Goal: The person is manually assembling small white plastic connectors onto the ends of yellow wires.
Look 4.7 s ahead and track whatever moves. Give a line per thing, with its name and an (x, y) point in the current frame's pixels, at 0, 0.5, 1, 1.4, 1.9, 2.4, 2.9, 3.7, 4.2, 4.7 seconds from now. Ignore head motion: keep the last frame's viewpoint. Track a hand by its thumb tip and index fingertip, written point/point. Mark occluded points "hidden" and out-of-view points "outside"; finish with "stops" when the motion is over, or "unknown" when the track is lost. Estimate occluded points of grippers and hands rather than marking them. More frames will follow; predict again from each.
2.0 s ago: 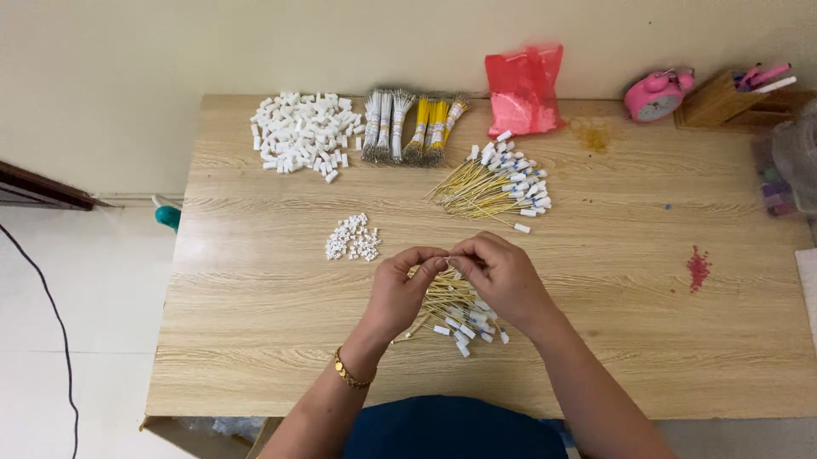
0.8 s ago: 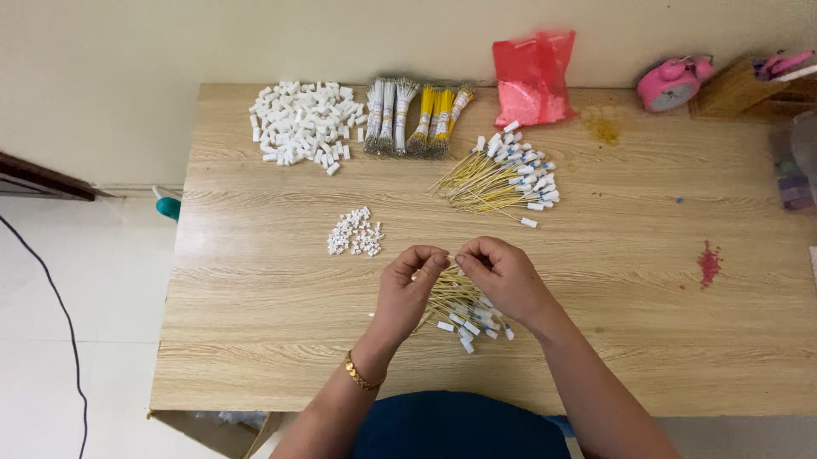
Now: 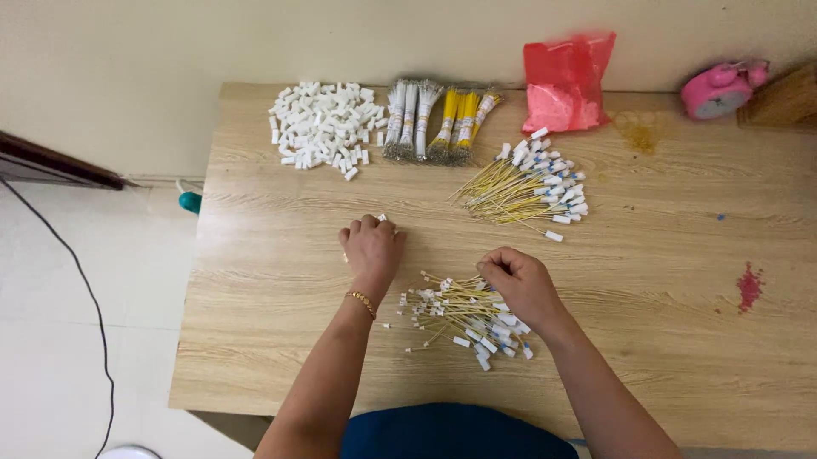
yellow wire with white plug: (485, 266) (484, 267) (480, 280) (480, 283) (477, 284) (481, 286) hidden hidden hidden hidden
yellow wire with white plug: (527, 226) (527, 226) (527, 226) (527, 226) (527, 226) (523, 235) (504, 277) (476, 284) (476, 281) (468, 287)
small white connector: hidden (439, 245) (462, 277) (463, 280) (465, 282) hidden hidden hidden hidden hidden
left hand: (400, 233)/(392, 230) (439, 249)/(437, 249) (451, 281)/(457, 273) (453, 284)/(458, 276) (459, 287)/(462, 281) (427, 297)/(427, 284) (505, 289)/(502, 256) (460, 286)/(461, 283) (453, 278)/(457, 275) (454, 286)/(458, 291)
right hand: (480, 267)/(481, 273) (479, 268)/(481, 275) (479, 283)/(483, 287) (480, 287)/(484, 290) (472, 289)/(475, 292) (538, 253)/(542, 238) (531, 274)/(523, 273) (476, 286)/(475, 280) (477, 281)/(476, 281) (467, 291)/(469, 286)

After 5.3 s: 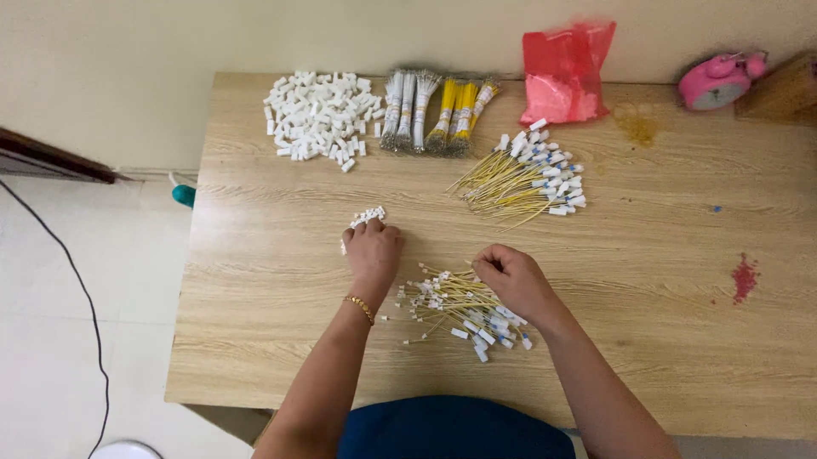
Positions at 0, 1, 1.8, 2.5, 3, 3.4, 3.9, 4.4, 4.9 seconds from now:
yellow wire with white plug: (483, 265) (476, 263) (480, 268) (459, 273) (475, 267) (475, 267) hidden hidden hidden
yellow wire with white plug: hidden hidden hidden hidden hidden (520, 202) (497, 263) (497, 272) (481, 270)
small white connector: hidden (455, 257) (461, 265) (443, 276) hidden hidden hidden hidden hidden
left hand: (399, 237)/(393, 235) (443, 257)/(453, 251) (448, 264)/(457, 257) (442, 278)/(443, 276) (431, 275)/(431, 268) (437, 278)/(438, 269) (493, 268)/(491, 253) (463, 279)/(462, 277) (455, 268)/(467, 264)
right hand: (476, 265)/(477, 270) (475, 265)/(475, 271) (475, 273)/(481, 273) (477, 262)/(480, 262) (551, 198)/(544, 189) (547, 206)/(548, 192) (507, 277)/(511, 261) (523, 270)/(529, 254) (483, 275)/(481, 273)

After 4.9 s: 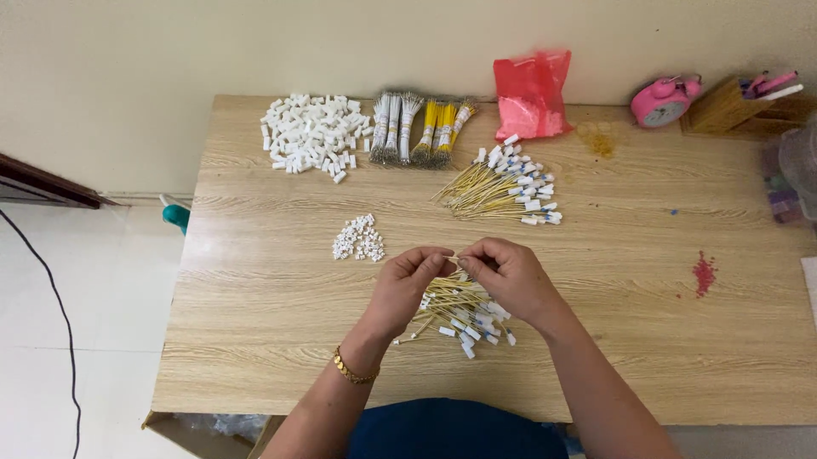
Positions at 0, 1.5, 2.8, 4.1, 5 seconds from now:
yellow wire with white plug: (462, 259) (469, 265) (464, 265) (458, 271) (453, 275)
left hand: (438, 258)/(450, 256) (385, 241)/(377, 242) (436, 258)/(450, 257) (439, 266)/(447, 261) (434, 272)/(442, 269)
right hand: (464, 262)/(463, 262) (465, 266)/(465, 270) (463, 266)/(468, 274) (457, 269)/(457, 275) (451, 274)/(450, 280)

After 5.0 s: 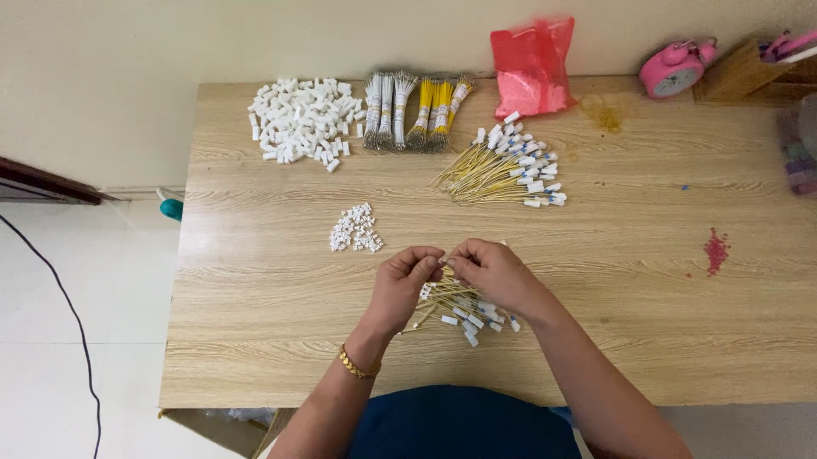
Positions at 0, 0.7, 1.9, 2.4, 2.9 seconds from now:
bunch of yellow wires with connectors on both ends: (462, 303) (462, 303) (462, 303) (462, 303) (457, 281)
small white connector: (440, 261) (431, 248) hidden hidden hidden
left hand: (433, 260)/(442, 256) (425, 247)/(434, 242) (434, 252)/(441, 250) (427, 266)/(425, 259) (438, 283)/(446, 259)
right hand: (451, 262)/(450, 268) (450, 253)/(450, 251) (445, 252)/(452, 249) (471, 273)/(473, 265) (514, 285)/(519, 276)

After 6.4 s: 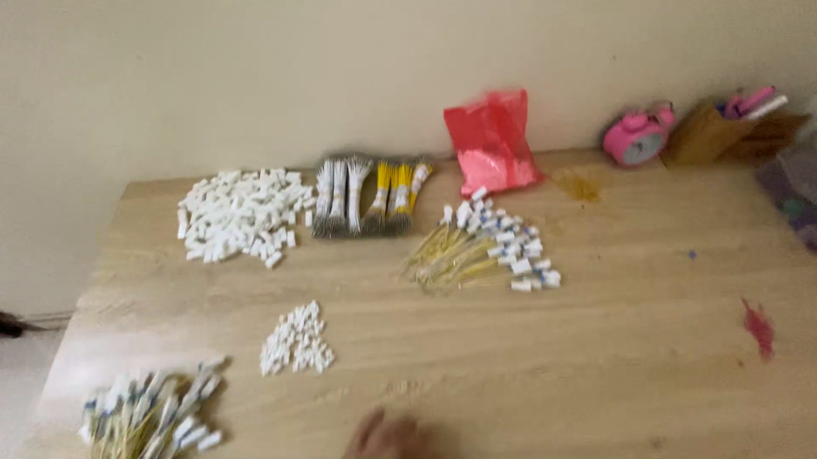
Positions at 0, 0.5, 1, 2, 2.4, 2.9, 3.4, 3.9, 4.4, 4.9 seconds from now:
bunch of yellow wires with one bare end: (481, 247) (446, 234) (437, 238) (419, 250) stops
yellow wire with white plug: hidden hidden hidden (416, 319) (398, 324) (414, 324) (414, 321) (417, 319) stops
left hand: (412, 455)/(418, 431) (447, 280)/(447, 263) (423, 279)/(424, 269) (380, 331)/(387, 328) (383, 334)/(391, 323) (381, 328)/(387, 324) (328, 300)/(324, 288) (348, 309)/(349, 304) (370, 323)/(381, 312) (374, 325)/(384, 315)

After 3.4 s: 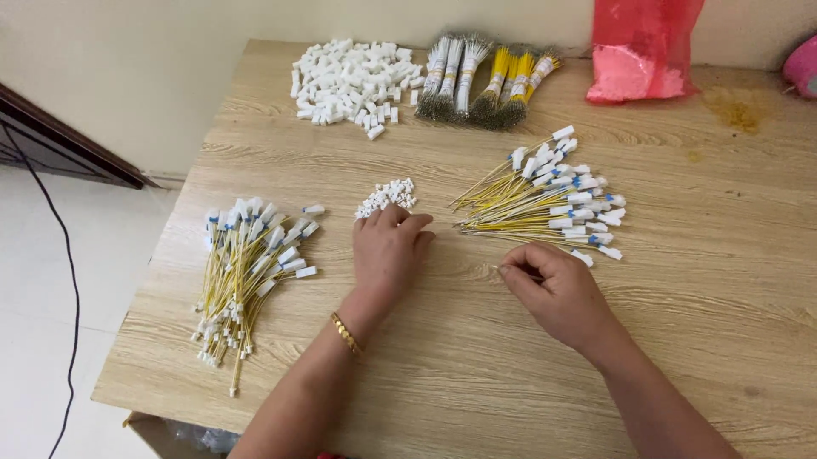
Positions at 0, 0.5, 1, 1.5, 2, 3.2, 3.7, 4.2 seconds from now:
left hand: (429, 235)/(427, 222) (449, 249)/(447, 244) (474, 266)/(485, 258) (477, 269)/(488, 262) (482, 271)/(492, 266) stops

